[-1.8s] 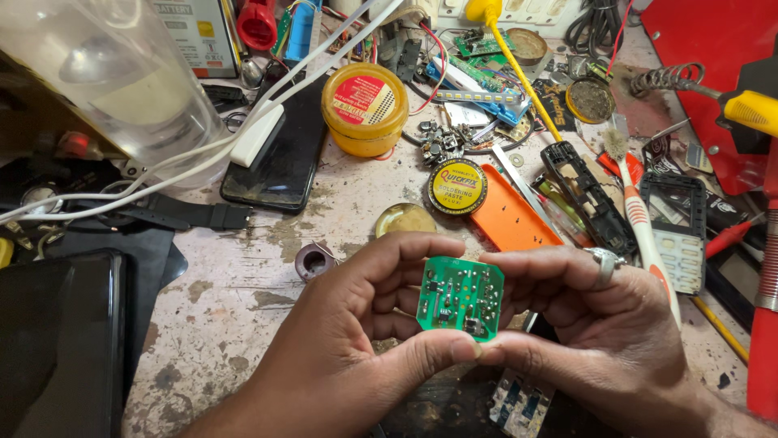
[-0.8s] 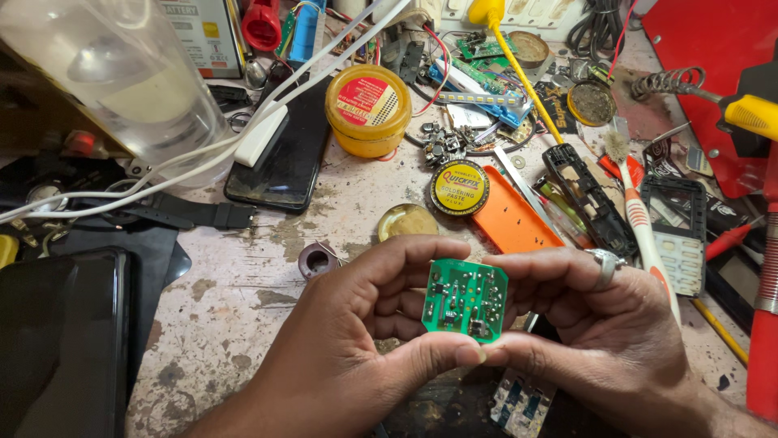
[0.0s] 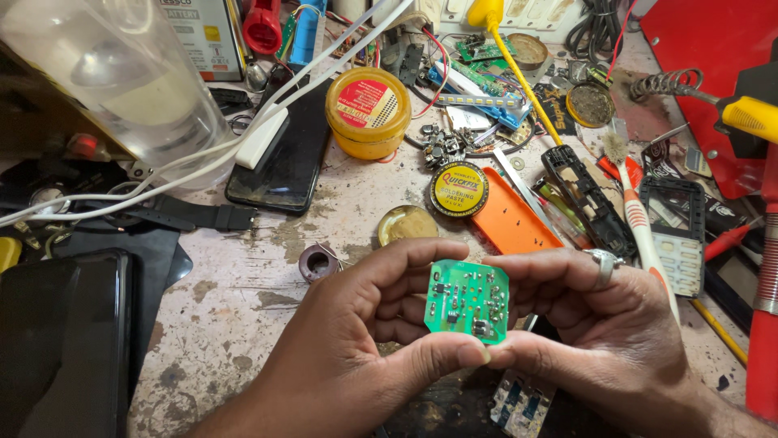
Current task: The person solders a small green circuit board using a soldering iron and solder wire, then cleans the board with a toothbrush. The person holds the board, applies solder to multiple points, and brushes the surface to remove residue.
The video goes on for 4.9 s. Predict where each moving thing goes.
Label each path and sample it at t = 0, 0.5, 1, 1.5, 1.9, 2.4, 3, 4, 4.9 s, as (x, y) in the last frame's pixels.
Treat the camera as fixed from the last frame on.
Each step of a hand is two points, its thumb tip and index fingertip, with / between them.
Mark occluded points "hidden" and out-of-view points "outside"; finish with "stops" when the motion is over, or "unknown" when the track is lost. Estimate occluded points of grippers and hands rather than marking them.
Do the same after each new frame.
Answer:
small green circuit board: (467, 301) (468, 301) (471, 307) (470, 302) (466, 299) (461, 303) (451, 328) (414, 264) (453, 342)
left hand: (473, 357)/(474, 259) (466, 352)/(472, 252) (456, 346)/(468, 244) (468, 355)/(468, 241) (473, 357)/(470, 246) (472, 346)/(471, 256) (455, 329)/(463, 305) (400, 271)/(389, 225) (452, 395)/(466, 314)
right hand: (509, 353)/(489, 271) (505, 357)/(495, 270) (497, 363)/(505, 283) (505, 356)/(502, 274) (508, 352)/(499, 270) (502, 358)/(491, 274) (490, 386)/(480, 301) (460, 401)/(457, 359) (597, 369)/(592, 341)

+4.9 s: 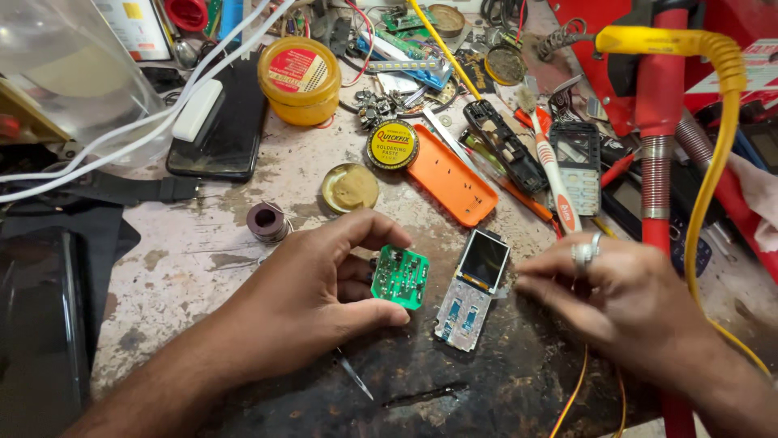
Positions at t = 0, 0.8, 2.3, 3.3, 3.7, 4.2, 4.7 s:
tiny black electronic component: hidden hidden hidden (463, 290) (426, 295) (416, 293) (413, 297)
left hand: (402, 320)/(410, 252) (400, 325)/(396, 251) (406, 338)/(385, 250) (397, 334)/(376, 256) (394, 324)/(378, 258) (394, 326)/(370, 265) (395, 327)/(371, 263)
right hand: (528, 289)/(523, 268) (509, 353)/(507, 330) (533, 400)/(548, 364) (480, 310)/(469, 287) (445, 316)/(441, 296) (431, 315)/(429, 294) (429, 316)/(428, 298)

